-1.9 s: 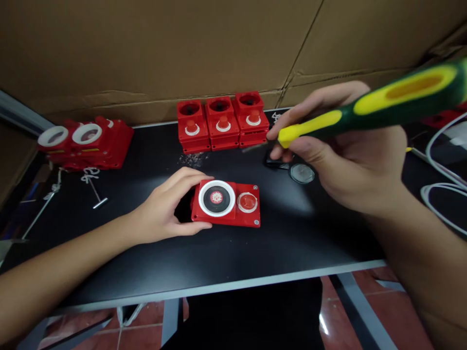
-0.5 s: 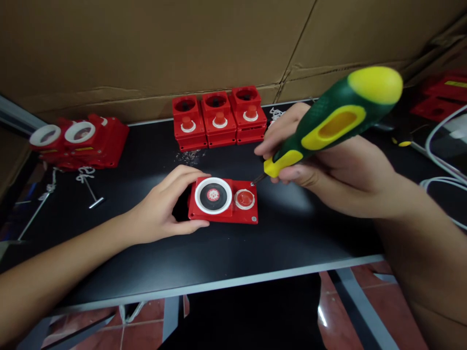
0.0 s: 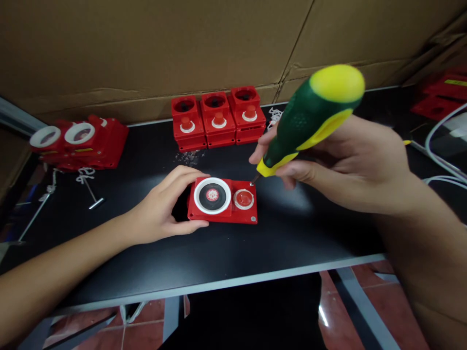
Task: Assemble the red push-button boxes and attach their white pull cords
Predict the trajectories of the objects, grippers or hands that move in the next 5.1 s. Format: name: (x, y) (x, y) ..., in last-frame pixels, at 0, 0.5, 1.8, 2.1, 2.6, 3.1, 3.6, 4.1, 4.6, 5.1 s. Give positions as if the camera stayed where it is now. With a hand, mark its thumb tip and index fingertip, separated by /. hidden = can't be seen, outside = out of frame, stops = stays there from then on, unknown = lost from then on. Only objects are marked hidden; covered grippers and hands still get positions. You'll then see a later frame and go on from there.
green and yellow screwdriver: (306, 122) (323, 123) (316, 129) (313, 130) (313, 124) (302, 111) (317, 116) (304, 119) (285, 123) (299, 117)
left hand: (209, 224)/(213, 180) (209, 226)/(211, 184) (206, 220)/(214, 197) (204, 218)/(216, 198) (207, 223)/(210, 197) stops
right hand: (271, 176)/(263, 156) (253, 193)/(271, 165) (258, 191)/(258, 168) (255, 191)/(257, 170) (254, 187)/(263, 154) (260, 175)/(256, 152) (264, 173)/(255, 153) (254, 182)/(260, 162) (259, 175)/(242, 166) (247, 186)/(257, 158)

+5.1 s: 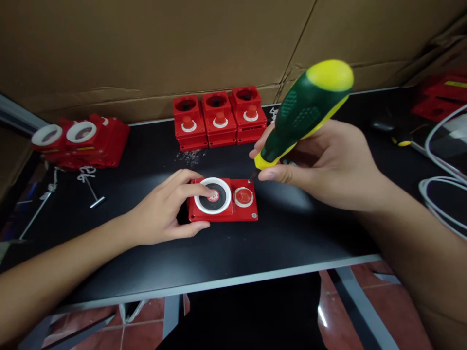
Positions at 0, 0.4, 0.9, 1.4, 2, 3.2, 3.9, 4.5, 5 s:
green and yellow screwdriver: (301, 117) (305, 121) (299, 124) (302, 121) (300, 119) (295, 128) (306, 122) (304, 121) (313, 124)
right hand: (249, 185)/(259, 158) (266, 172)/(253, 150) (263, 175)/(255, 157) (268, 176)/(261, 151) (256, 183)/(261, 158) (262, 183)/(250, 164) (256, 185)/(258, 160) (262, 179)/(258, 162) (270, 180)/(246, 162)

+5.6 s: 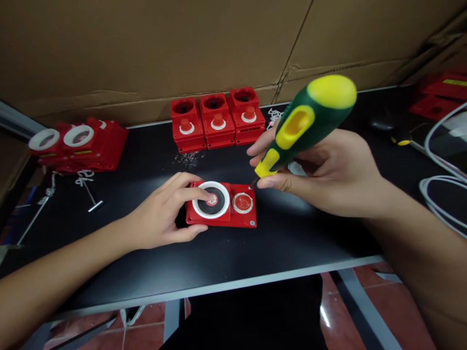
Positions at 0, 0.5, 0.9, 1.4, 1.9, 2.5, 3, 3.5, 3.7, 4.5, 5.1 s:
green and yellow screwdriver: (301, 126) (314, 130) (308, 128) (319, 129) (304, 126) (310, 135) (302, 123) (304, 129) (309, 131) (307, 121) (311, 125)
right hand: (249, 189)/(249, 164) (270, 185)/(254, 178) (255, 188)/(261, 167) (267, 193)/(241, 163) (249, 196)/(257, 170) (250, 200)/(247, 171) (251, 190)/(257, 170) (244, 200)/(265, 168) (243, 195)/(268, 170) (258, 185)/(264, 172) (239, 193)/(263, 163)

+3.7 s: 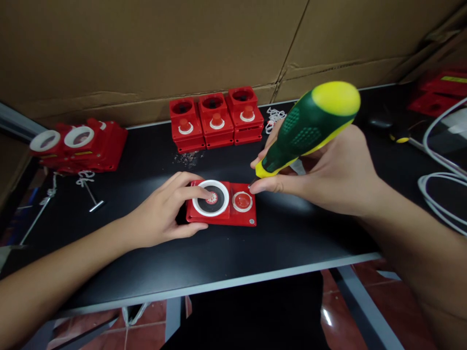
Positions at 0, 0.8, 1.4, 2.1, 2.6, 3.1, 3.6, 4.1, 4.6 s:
green and yellow screwdriver: (305, 129) (303, 120) (307, 124) (311, 126) (307, 132) (312, 140) (252, 180) (244, 180) (312, 99)
red push-button box with speaker: (222, 202) (221, 202) (221, 202) (221, 203) (221, 206) (221, 214) (213, 199) (219, 210) (216, 205)
small silver screw: (249, 187) (249, 186) (249, 186) (248, 185) (246, 187) (246, 192) (212, 202) (184, 210) (184, 210)
left hand: (205, 222)/(209, 198) (206, 223)/(209, 197) (207, 223)/(209, 199) (206, 225)/(211, 201) (204, 227)/(215, 204) (207, 237)/(214, 214) (208, 247)/(203, 187) (192, 228)/(199, 236) (200, 215)/(210, 206)
right hand: (241, 193)/(266, 169) (256, 183)/(261, 171) (237, 191)/(261, 162) (242, 184)/(261, 171) (242, 180)/(253, 169) (241, 190)/(254, 182) (239, 203)/(267, 202) (237, 200)/(249, 199) (307, 114)/(305, 121)

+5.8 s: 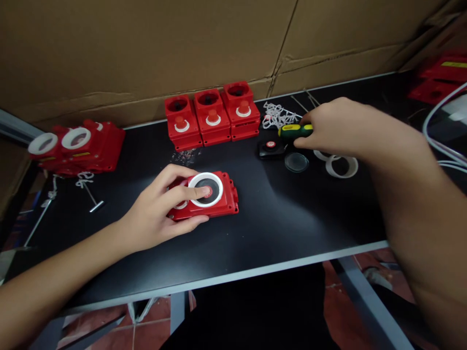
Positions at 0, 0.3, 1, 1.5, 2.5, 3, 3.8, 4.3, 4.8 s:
green and yellow screwdriver: (298, 131) (281, 141) (251, 179) (254, 176) (297, 106) (294, 107) (270, 147) (220, 156) (240, 164)
red push-button box with speaker: (204, 195) (205, 198) (209, 203) (209, 202) (214, 212) stops
left hand: (204, 214)/(207, 194) (208, 217)/(207, 198) (209, 217)/(214, 201) (214, 220)/(208, 181) (223, 233)/(215, 196) (221, 234)/(213, 195) (218, 236)/(215, 194) (214, 236)/(213, 194) (213, 233)/(213, 192)
right hand: (290, 144)/(308, 137) (271, 152)/(273, 145) (243, 179)/(226, 181) (241, 181)/(225, 166) (257, 144)/(254, 161) (245, 151)/(238, 155) (236, 205)/(252, 176) (238, 208)/(236, 182) (226, 220)/(241, 177)

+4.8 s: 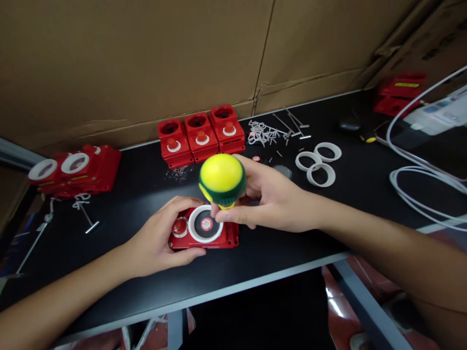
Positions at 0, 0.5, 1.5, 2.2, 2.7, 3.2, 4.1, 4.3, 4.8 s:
green and yellow screwdriver: (223, 183) (216, 170) (237, 159) (238, 154) (263, 172) (250, 170) (251, 173) (242, 179) (230, 180)
left hand: (206, 247)/(204, 207) (208, 252)/(204, 209) (208, 254)/(204, 208) (208, 254)/(204, 207) stops
right hand: (210, 236)/(226, 194) (220, 208)/(217, 206) (228, 203)/(222, 201) (228, 201)/(220, 188) (228, 229)/(231, 204) (231, 223)/(227, 194) (231, 218)/(228, 200) (224, 227)/(226, 198) (231, 215)/(215, 202)

